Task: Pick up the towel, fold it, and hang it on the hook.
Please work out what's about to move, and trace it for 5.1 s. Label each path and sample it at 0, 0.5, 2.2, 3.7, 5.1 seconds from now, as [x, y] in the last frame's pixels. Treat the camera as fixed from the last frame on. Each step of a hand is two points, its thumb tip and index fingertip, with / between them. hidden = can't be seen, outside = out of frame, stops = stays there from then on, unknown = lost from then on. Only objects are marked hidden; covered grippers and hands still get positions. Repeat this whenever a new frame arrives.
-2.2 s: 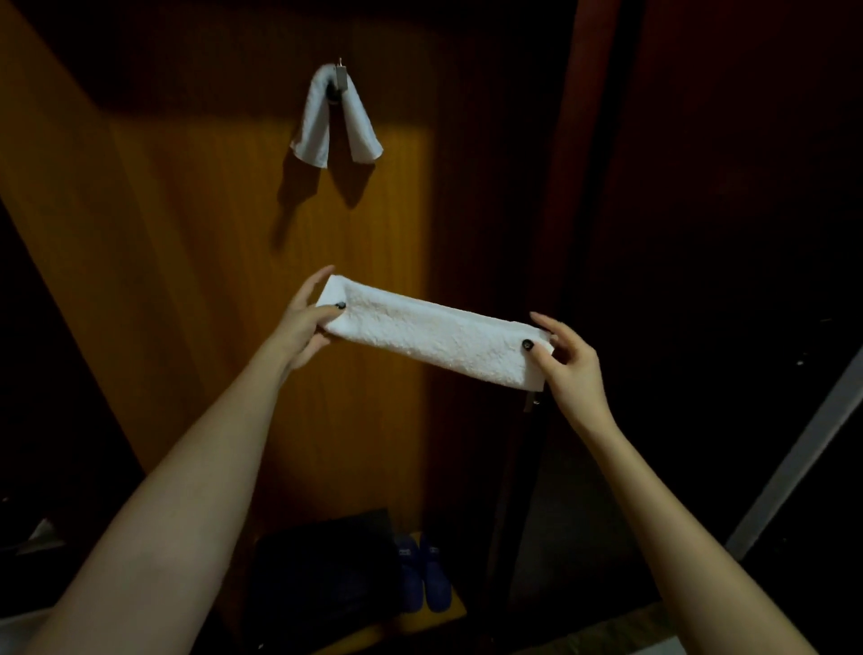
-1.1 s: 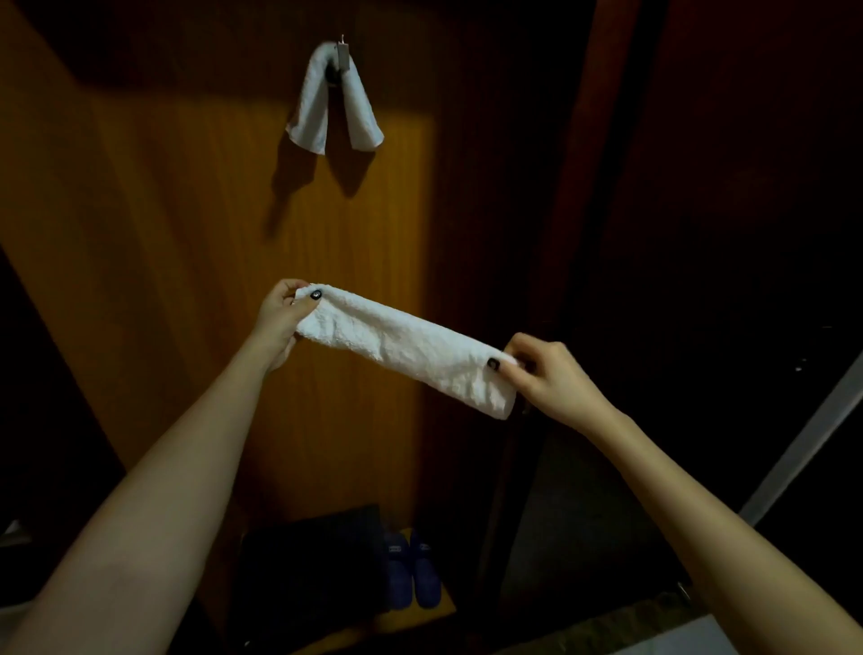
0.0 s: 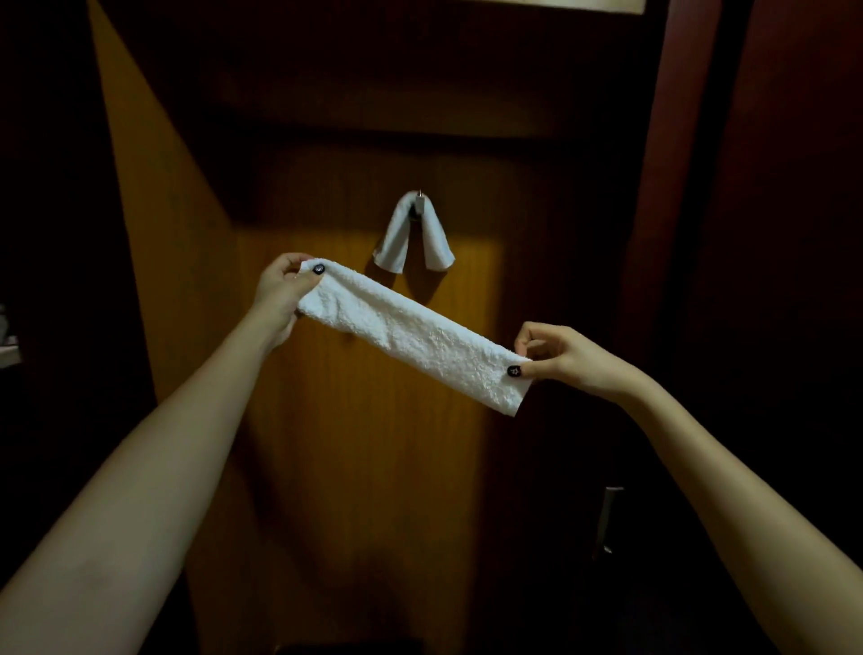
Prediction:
small white terry towel with blue flower: [415, 335] [407, 213] [401, 214] hidden hidden
left hand: [321, 272]/[317, 260] [310, 192]/[305, 182] [381, 277]/[378, 277] outside outside
right hand: [509, 373]/[522, 365] [502, 200]/[502, 206] [449, 266]/[445, 266] outside outside

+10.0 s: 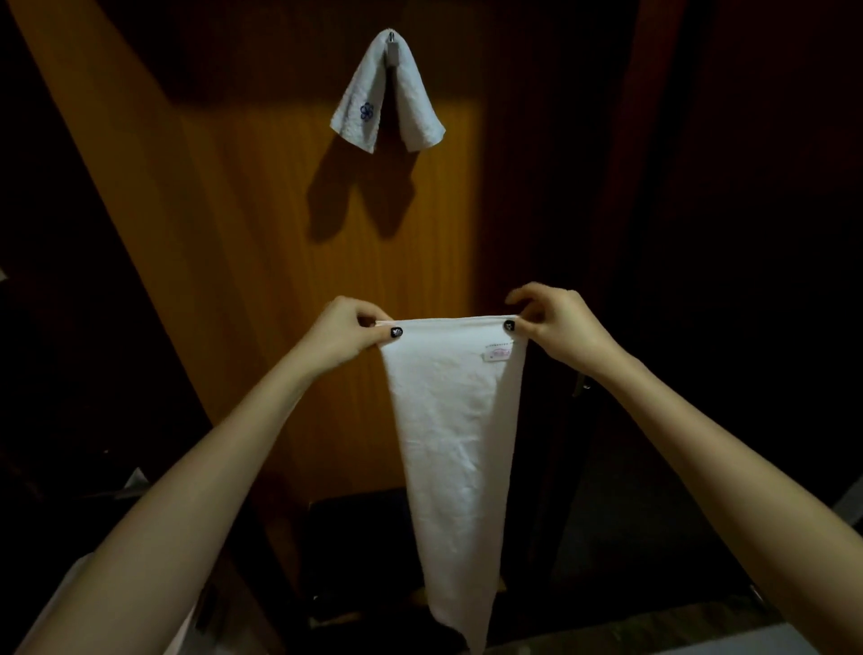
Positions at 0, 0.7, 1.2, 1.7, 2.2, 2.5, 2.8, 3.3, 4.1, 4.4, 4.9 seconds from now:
long smooth white towel: [458, 466] [441, 455] [447, 457] [451, 452] [435, 449] [434, 461] [448, 461] [470, 441] [473, 417] [479, 422] [479, 374]
left hand: [396, 331]/[397, 328] [427, 315]/[428, 316] [434, 306]/[443, 300] [438, 311]/[443, 300] [415, 309]/[433, 305] [421, 308]/[440, 306] [422, 311]/[431, 301] [443, 291]/[448, 265] [450, 241]/[431, 190] [452, 348]/[436, 329] [459, 353]/[444, 335]
right hand: [507, 319]/[506, 309] [462, 347]/[454, 337] [442, 312]/[456, 308] [429, 316]/[446, 310] [465, 345]/[476, 338] [475, 350]/[470, 346] [462, 326]/[476, 323] [489, 258]/[488, 234] [478, 283]/[457, 263] [475, 272]/[465, 251] [483, 249]/[475, 232]

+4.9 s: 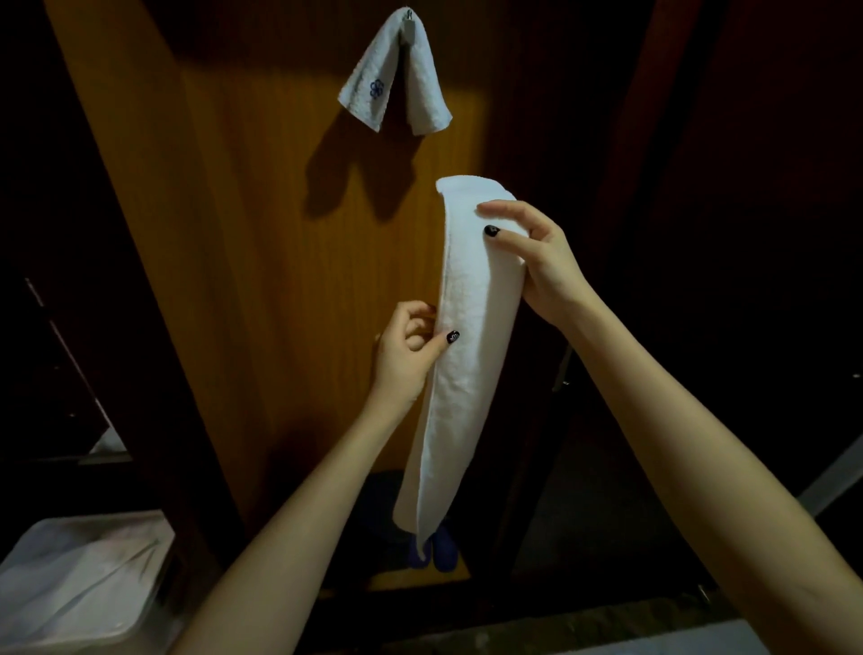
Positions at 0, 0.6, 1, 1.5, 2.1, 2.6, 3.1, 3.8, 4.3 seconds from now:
long smooth white towel: [468, 354] [487, 372] [495, 342] [497, 325] [499, 333] [501, 319] [502, 308] [514, 307] [523, 312]
left hand: [450, 333]/[437, 314] [465, 351]/[452, 384] [460, 360]/[461, 352] [473, 378]/[465, 362] [448, 418]/[442, 410] [451, 445]/[445, 433] [453, 430]/[466, 421] [454, 410]/[453, 397] [481, 405]/[478, 395]
right hand: [483, 233]/[477, 214] [502, 225]/[498, 204] [530, 196]/[527, 169] [540, 163]/[537, 128] [584, 165]/[586, 128] [583, 139]/[591, 103] [579, 122]/[592, 84] [616, 91]/[630, 54] [614, 92]/[631, 62]

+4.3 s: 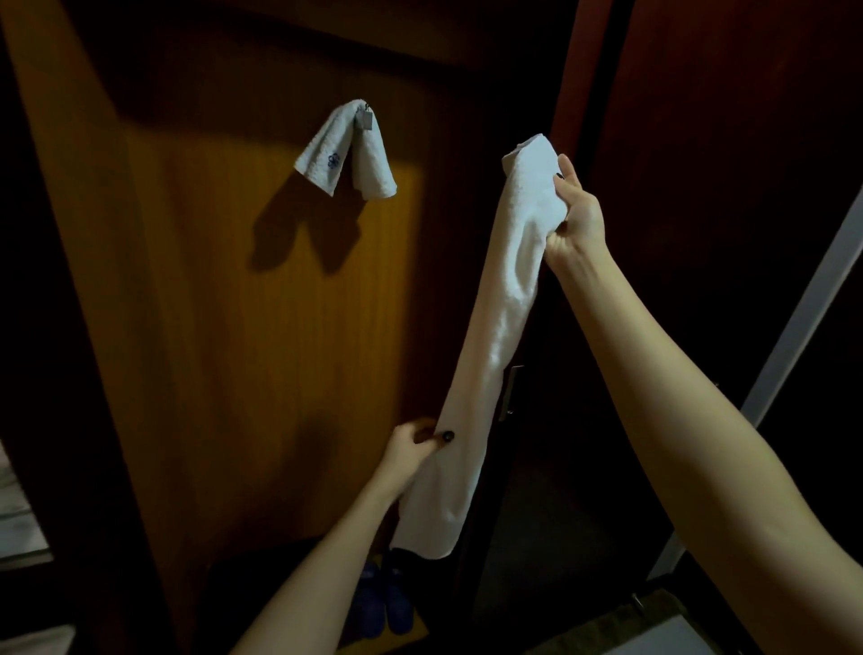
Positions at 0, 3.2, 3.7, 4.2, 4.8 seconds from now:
long smooth white towel: [485, 347] hidden [298, 171] [302, 203] [319, 210]

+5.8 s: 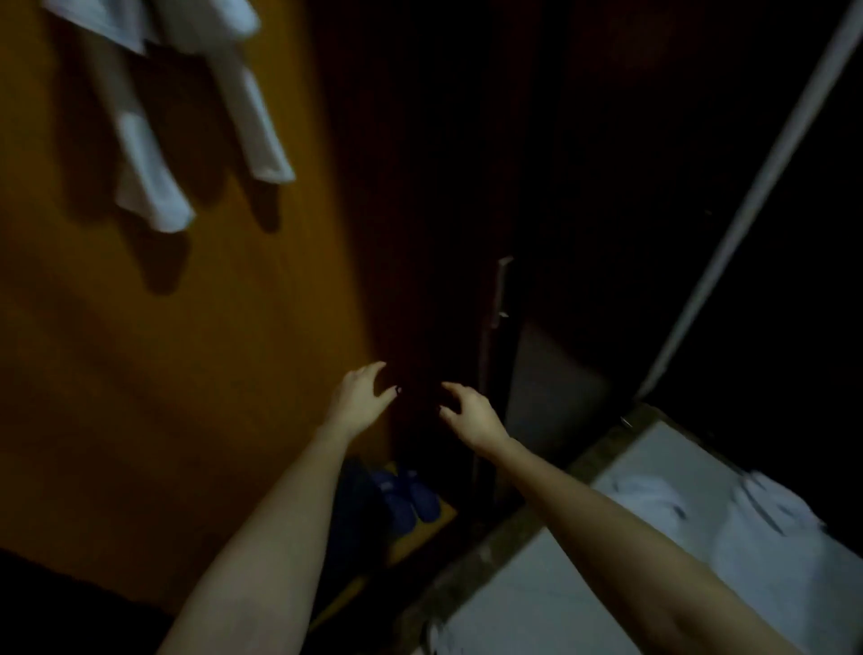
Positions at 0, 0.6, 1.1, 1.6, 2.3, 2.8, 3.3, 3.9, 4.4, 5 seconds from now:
white textured towel: [769, 554] [769, 554] [769, 554] [769, 554] [769, 551] [851, 522] outside [794, 333] [728, 379] [599, 562]
left hand: [397, 385]/[383, 361] [654, 486]/[653, 454] [793, 486]/[797, 470] [764, 580]/[782, 579] [760, 613]/[765, 613] [845, 482]/[845, 475] outside [786, 274]/[778, 281] [689, 332]/[695, 344] [503, 516]/[526, 527]
right hand: [440, 408]/[446, 382] [712, 539]/[733, 518] [849, 539]/outside [806, 629]/[828, 641] outside outside outside [854, 280]/outside [713, 296]/[737, 291] [532, 423]/[520, 419]

